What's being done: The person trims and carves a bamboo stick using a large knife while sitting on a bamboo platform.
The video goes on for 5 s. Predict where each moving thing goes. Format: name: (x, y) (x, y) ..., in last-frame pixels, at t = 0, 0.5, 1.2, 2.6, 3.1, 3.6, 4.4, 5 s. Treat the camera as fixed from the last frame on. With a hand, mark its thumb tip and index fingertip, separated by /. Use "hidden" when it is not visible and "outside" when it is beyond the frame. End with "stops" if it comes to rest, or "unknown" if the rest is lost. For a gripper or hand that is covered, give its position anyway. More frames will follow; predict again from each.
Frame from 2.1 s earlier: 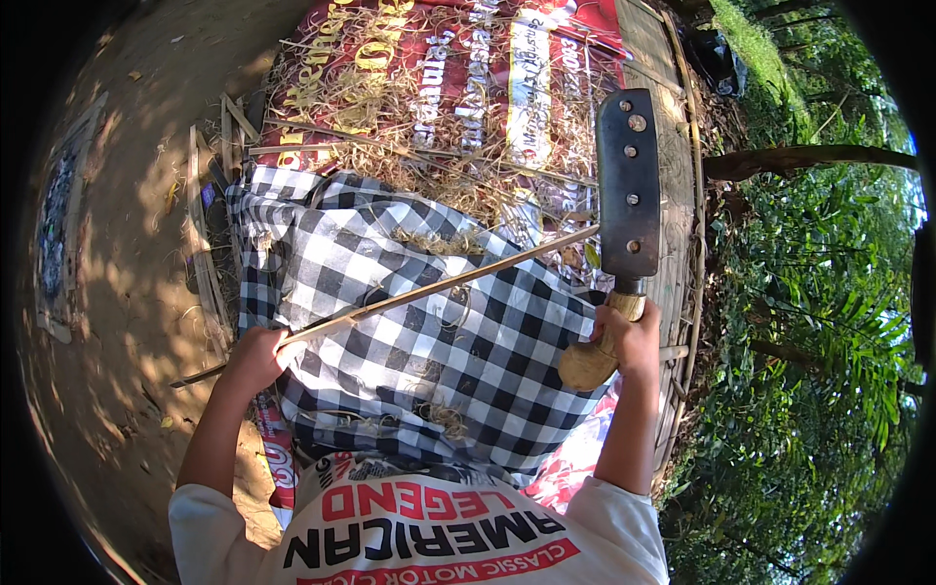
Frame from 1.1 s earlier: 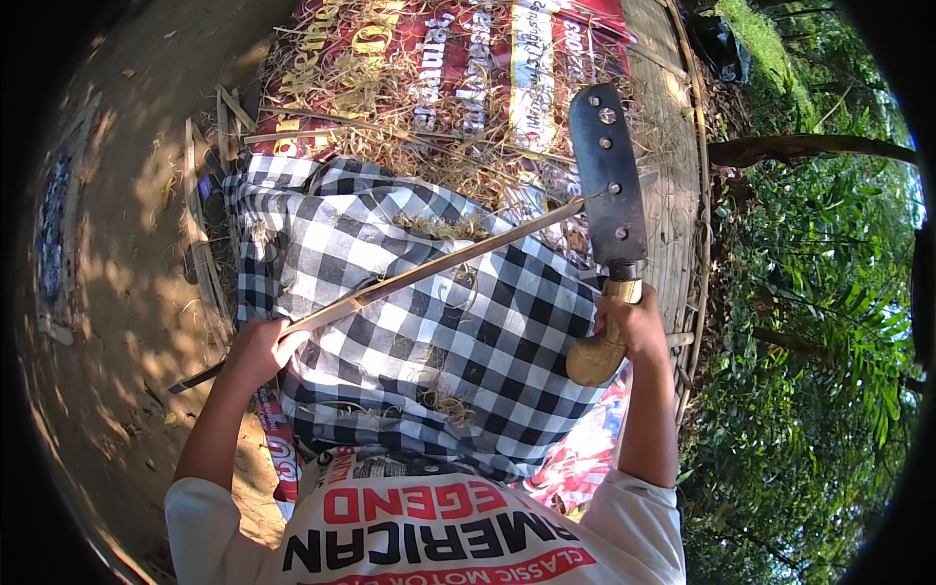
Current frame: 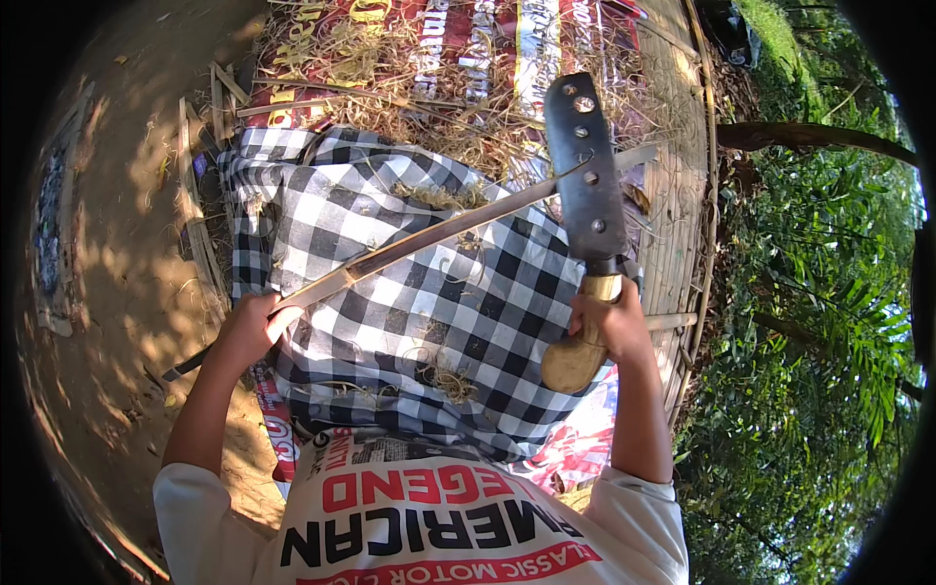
large knife with wooden handle: (594, 228) (632, 225) (631, 229) (600, 230) (624, 218) (507, 268) (463, 289) (446, 315)
right hand: (577, 300)/(582, 294) (635, 331)/(632, 275) (623, 323)/(622, 312) (598, 340)/(603, 314) (590, 323)/(601, 299) (518, 373)/(526, 342) (489, 390)/(491, 359) (477, 414)/(473, 380)

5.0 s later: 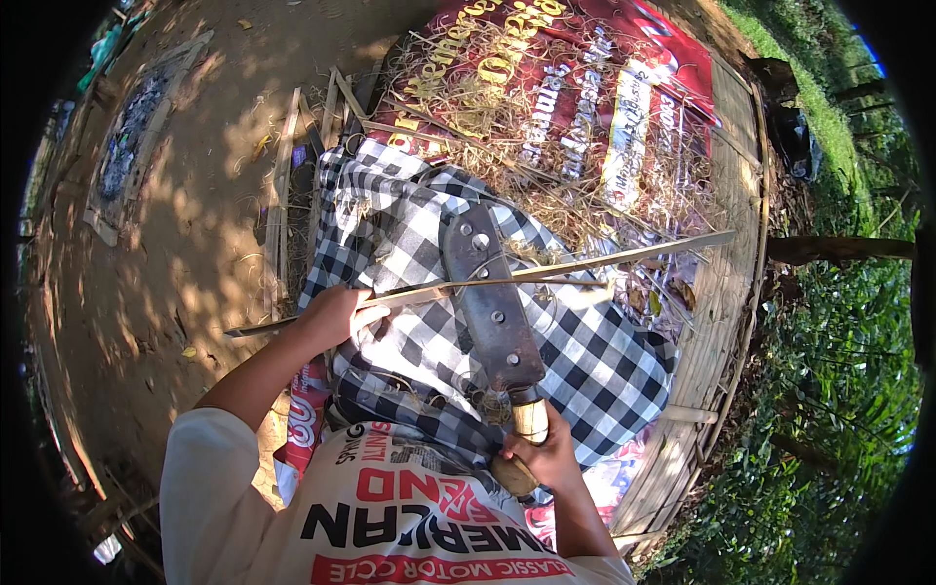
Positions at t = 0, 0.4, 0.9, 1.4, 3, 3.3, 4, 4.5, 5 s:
large knife with wooden handle: (506, 348) (533, 333) (480, 354) (543, 333) (686, 260) (728, 307) (592, 229) (766, 332) (572, 243)
long bamboo stick: (471, 284) (471, 278) (456, 281) (473, 266) (476, 273) (482, 248) (461, 259) (466, 262) (449, 250)
left hand: (383, 311)/(371, 314) (386, 310)/(380, 309) (385, 306)/(379, 309) (382, 304)/(377, 302) (369, 306)/(356, 310) (367, 305)/(356, 310) (357, 306)/(342, 308) (360, 311)/(346, 312) (371, 310)/(345, 321)
right hand: (508, 441)/(513, 411) (528, 427)/(534, 401) (499, 440)/(498, 409) (535, 424)/(542, 400) (699, 326)/(704, 316) (715, 367)/(730, 357) (644, 297)/(648, 280) (732, 375)/(734, 375) (593, 332)/(605, 315)

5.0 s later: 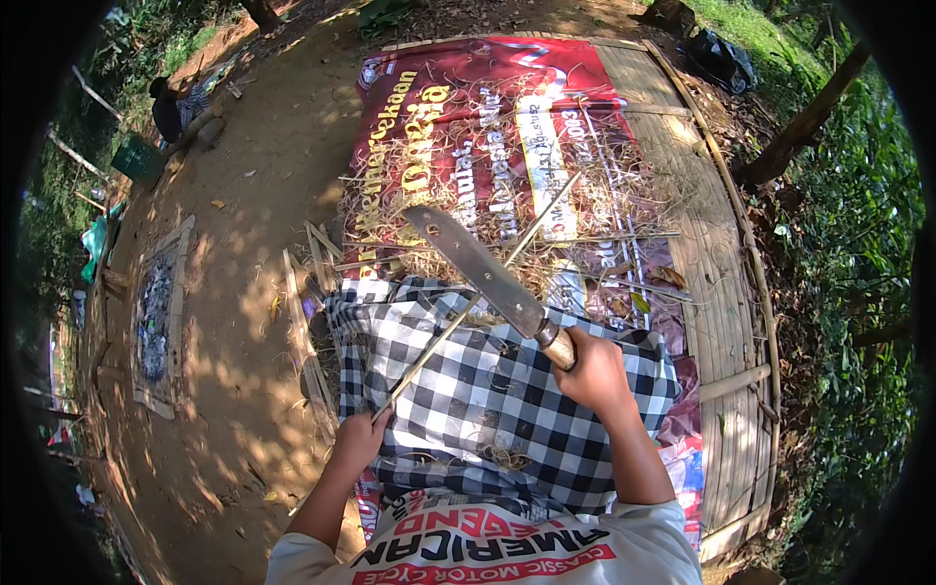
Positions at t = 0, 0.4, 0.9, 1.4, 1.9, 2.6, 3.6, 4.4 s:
large knife with wooden handle: (510, 298) (433, 350) (456, 346) (469, 343) (563, 263) (461, 339) (558, 269) (542, 271)
long bamboo stick: (434, 345) (445, 336) (430, 367) (436, 362) (439, 361) (436, 356) (448, 348) (449, 344)
right hand: (564, 362)/(570, 343) (503, 380)/(501, 362) (525, 368)/(520, 349) (540, 362)/(539, 342) (605, 309)/(610, 298) (528, 364)/(529, 350) (611, 300)/(614, 288) (599, 313)/(599, 302)

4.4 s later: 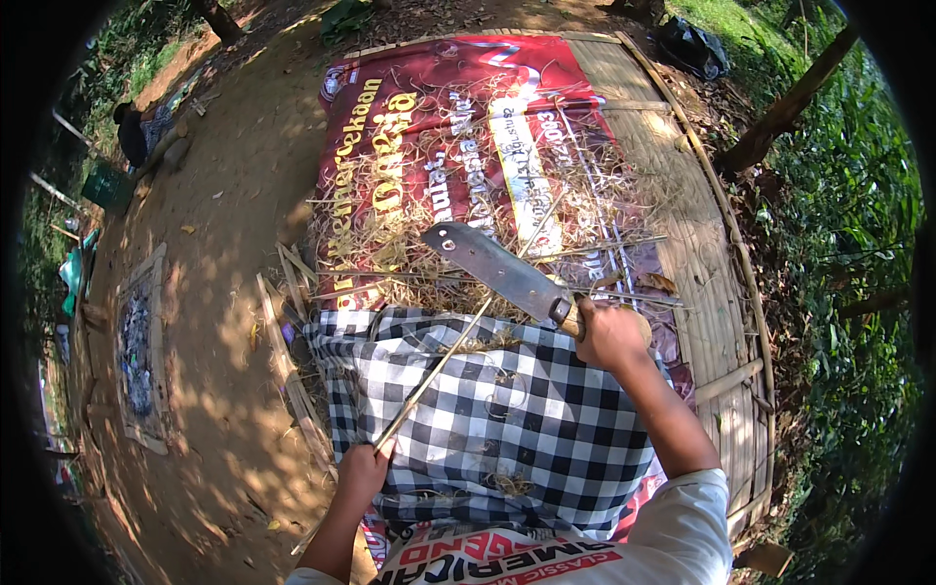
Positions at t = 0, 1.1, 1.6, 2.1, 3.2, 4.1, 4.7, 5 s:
large knife with wooden handle: (529, 290) (563, 268) (573, 249) (529, 284) (536, 244) (482, 354) (502, 306) (511, 302)
right hand: (591, 329)/(590, 318) (612, 313)/(612, 301) (610, 296)/(612, 286) (591, 306)/(591, 297) (570, 338)/(571, 295) (552, 365)/(542, 341) (552, 345)/(556, 326) (569, 327)/(568, 307)

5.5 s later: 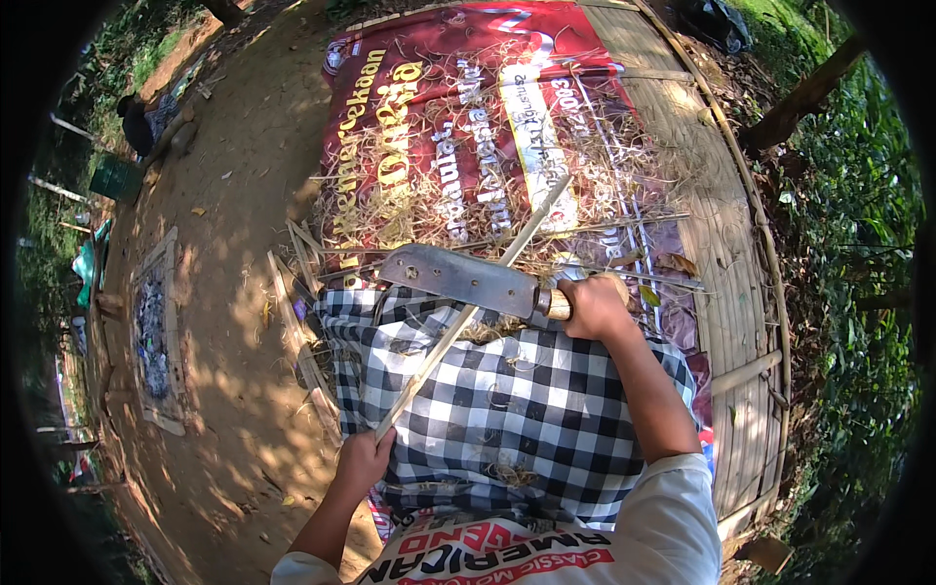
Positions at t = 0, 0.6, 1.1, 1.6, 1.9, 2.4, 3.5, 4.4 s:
large knife with wooden handle: (505, 291) (556, 236) (671, 205) (578, 224) (582, 227) (597, 248) (595, 280) (583, 302)
left hand: (393, 432)/(379, 447) (394, 431)/(379, 446) (396, 421)/(382, 438) (393, 418)/(381, 435) (394, 418)/(382, 433) (402, 422)/(384, 435) (406, 426)/(394, 431) (403, 424)/(393, 429)
right hand: (572, 315)/(570, 292) (603, 283)/(604, 264) (635, 266)/(636, 263) (602, 303)/(597, 280) (594, 294)/(600, 273) (606, 319)/(612, 298) (617, 351)/(623, 335) (610, 368)/(617, 348)

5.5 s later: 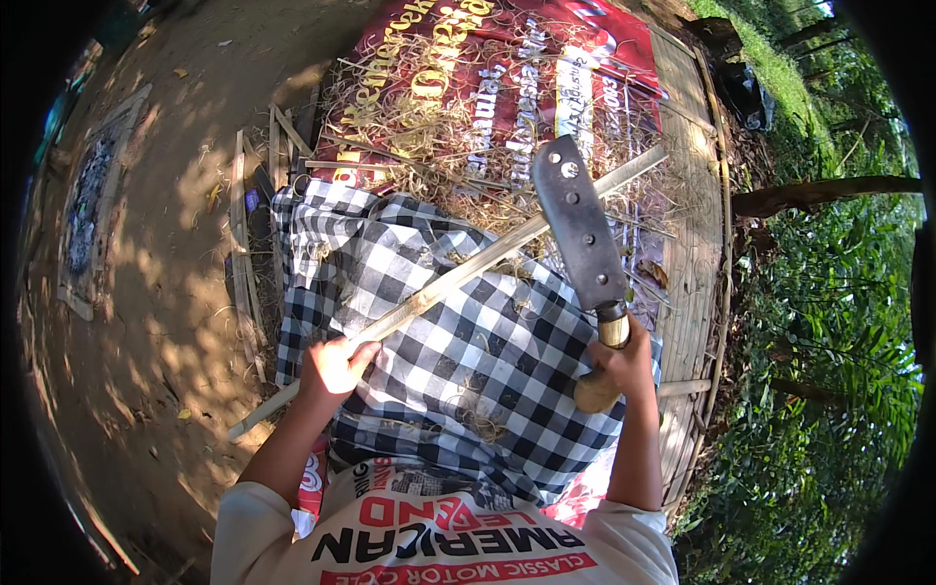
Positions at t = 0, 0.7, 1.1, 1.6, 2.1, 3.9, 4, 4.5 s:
large knife with wooden handle: (597, 273) (594, 270) (536, 305) (573, 291) (550, 311) (490, 339) (488, 343) (517, 324)
long bamboo stick: (439, 290) (436, 285) (422, 298) (428, 293) (420, 303) (417, 306) (415, 310) (407, 313)
left hand: (373, 346)/(360, 349) (371, 345)/(363, 342) (370, 347)/(362, 342) (377, 347)/(367, 344) (376, 348)/(367, 346) (379, 349)/(362, 350) (378, 349)/(362, 349) (354, 380)/(327, 362)
right hand: (591, 344)/(599, 326) (574, 353)/(585, 328) (559, 369)/(571, 344) (555, 374)/(566, 351) (554, 387)/(563, 361) (504, 413)/(511, 378) (503, 414)/(510, 380) (523, 394)/(533, 372)

